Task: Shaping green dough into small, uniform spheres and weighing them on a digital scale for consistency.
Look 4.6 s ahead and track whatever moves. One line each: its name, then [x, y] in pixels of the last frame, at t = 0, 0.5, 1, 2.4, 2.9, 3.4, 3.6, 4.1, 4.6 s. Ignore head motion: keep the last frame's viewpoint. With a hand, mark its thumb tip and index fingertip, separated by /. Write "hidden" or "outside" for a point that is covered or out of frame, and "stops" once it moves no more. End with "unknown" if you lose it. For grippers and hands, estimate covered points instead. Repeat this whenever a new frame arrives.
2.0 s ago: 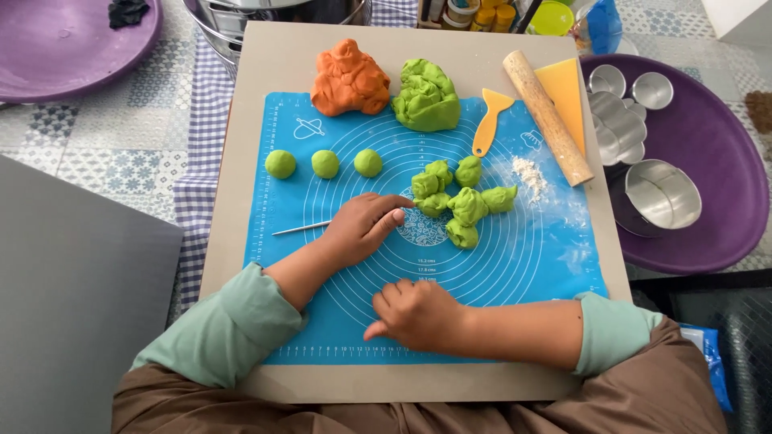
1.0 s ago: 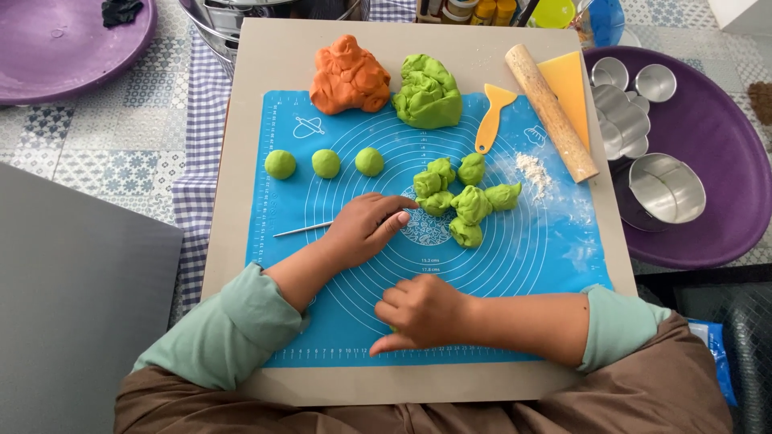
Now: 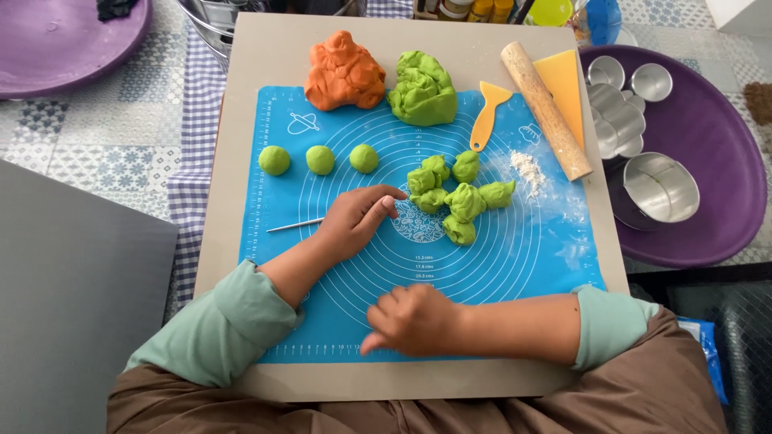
left hand: [389, 194]/[408, 194] [385, 189]/[404, 189] [387, 191]/[403, 192] [383, 188]/[402, 188] [389, 191]/[404, 192] [388, 194]/[402, 190] [388, 197]/[401, 195] [377, 190]/[390, 185] [369, 194]/[374, 184]
right hand: [361, 356]/[389, 321] [369, 279]/[382, 264] [363, 373]/[392, 343] [366, 275]/[375, 267] [379, 342]/[398, 333] [353, 308]/[379, 303] [366, 353]/[390, 358] [360, 238]/[376, 238] [379, 307]/[396, 312]

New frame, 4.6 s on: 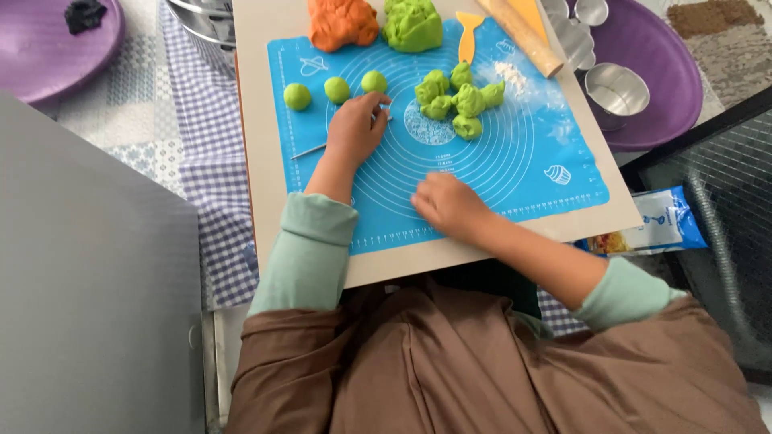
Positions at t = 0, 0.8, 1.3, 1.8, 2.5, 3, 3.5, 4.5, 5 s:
left hand: [386, 111]/[388, 102] [375, 120]/[375, 116] stops
right hand: [414, 200]/[428, 204] [412, 212]/[426, 214] [374, 176]/[397, 183] [417, 210]/[439, 220] [390, 183]/[411, 194] [366, 155]/[396, 168] [392, 201]/[423, 213] [387, 151]/[406, 162] [437, 209]/[454, 221]

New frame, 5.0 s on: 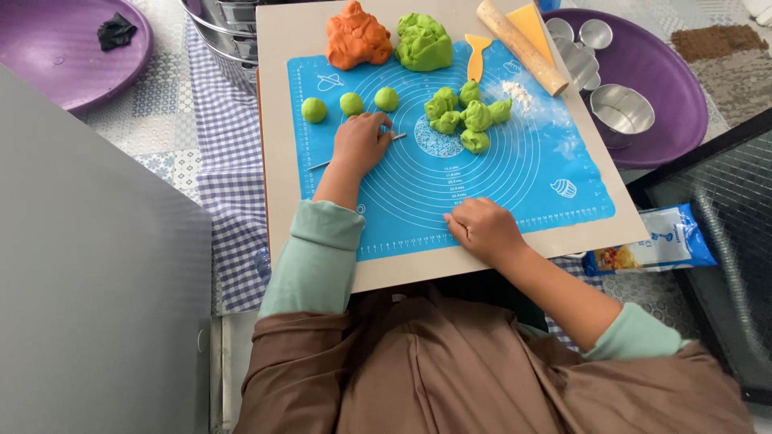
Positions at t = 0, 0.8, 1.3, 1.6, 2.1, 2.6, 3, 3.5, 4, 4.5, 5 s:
right hand: [448, 218]/[465, 230] [404, 179]/[422, 191] [394, 174]/[414, 177] [391, 182]/[416, 184] [417, 214]/[448, 224] [392, 158]/[416, 168] [420, 211]/[446, 224] [385, 133]/[413, 151] [397, 144]/[401, 140] [411, 182]/[423, 188] [416, 209]/[426, 205]

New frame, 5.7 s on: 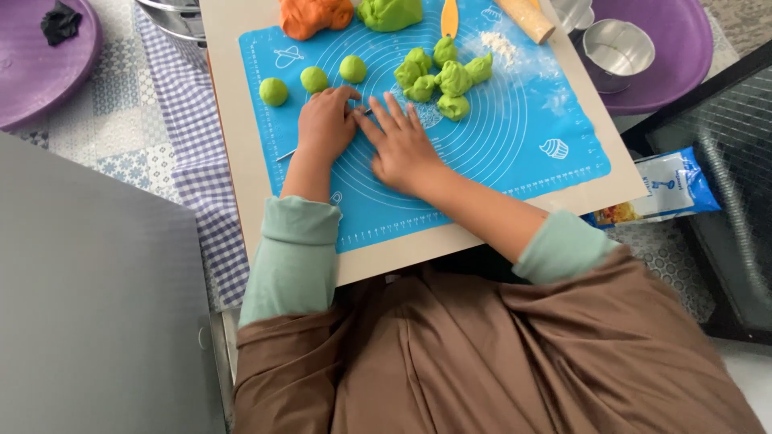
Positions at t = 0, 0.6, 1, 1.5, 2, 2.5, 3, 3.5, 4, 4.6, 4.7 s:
small green dough piece: hidden hidden [390, 163] [385, 151] hidden hidden hidden hidden [426, 181] [425, 195] [425, 197]
right hand: [378, 157]/[357, 112] [388, 170]/[375, 138] [360, 110]/[347, 64] [350, 99]/[344, 56] [379, 165]/[375, 136] [410, 217]/[399, 198] [342, 100]/[333, 59] [350, 110]/[346, 70] [407, 205]/[388, 182] [384, 147]/[365, 109] [377, 132]/[359, 88]

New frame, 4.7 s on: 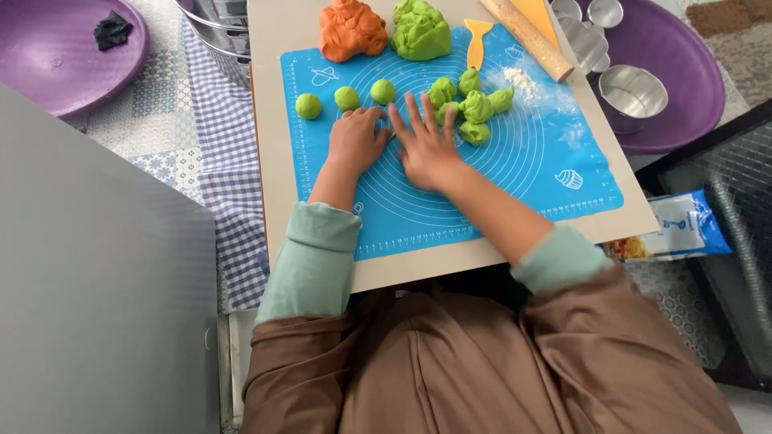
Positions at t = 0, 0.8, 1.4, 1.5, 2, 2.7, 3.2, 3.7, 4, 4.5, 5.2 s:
small green dough piece: [445, 212] [443, 231] [419, 164] [419, 164] [439, 126] [437, 121] [446, 138] [446, 146] [445, 153] [429, 155] [434, 154]
left hand: [386, 128]/[383, 117] [385, 132]/[385, 118] [387, 128]/[387, 117] [384, 130]/[385, 118] [423, 115]/[423, 102] [418, 108]/[413, 138] [435, 115]/[426, 122] [441, 120]/[446, 124] [438, 117]/[444, 138] [419, 110]/[428, 147] [419, 116]/[436, 138]
right hand: [401, 149]/[389, 108] [441, 243]/[430, 227] [408, 106]/[396, 109] [407, 139]/[401, 130] [427, 143]/[426, 111] [429, 140]/[430, 106] [440, 151]/[442, 126] [433, 150]/[441, 139] [428, 160]/[441, 146] [431, 173]/[434, 141] [430, 167]/[441, 167]

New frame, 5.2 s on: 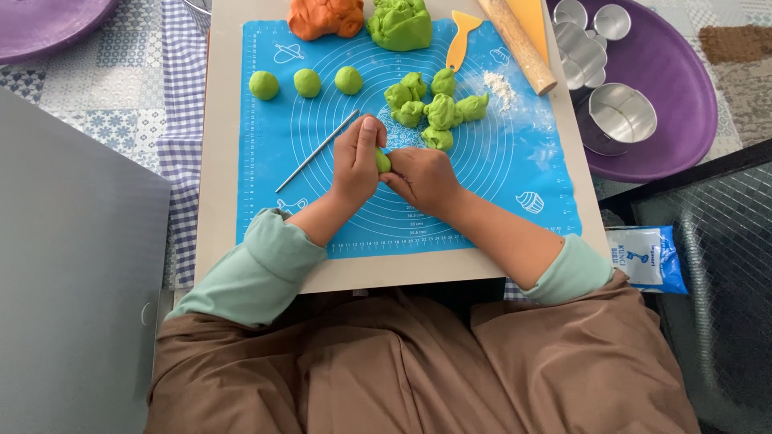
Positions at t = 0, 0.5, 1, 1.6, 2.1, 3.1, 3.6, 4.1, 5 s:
small green dough piece: [382, 162] [391, 165] [378, 179] [394, 126] [399, 129] [394, 135] [398, 144] [404, 159] [378, 143]
left hand: [366, 119]/[386, 144] [386, 154]/[379, 96] [347, 125]/[394, 94] [396, 133]/[396, 109] [404, 141]/[399, 114] [411, 146]/[404, 121] [390, 132]/[409, 129] [429, 173]/[422, 145] [413, 144]/[403, 136]
right hand: [379, 174]/[394, 174] [385, 177]/[382, 126] [377, 187]/[383, 170] [402, 139]/[403, 121] [408, 131]/[405, 119] [411, 131]/[404, 131] [395, 157]/[398, 133] [399, 154]/[412, 114] [420, 136]/[387, 120]

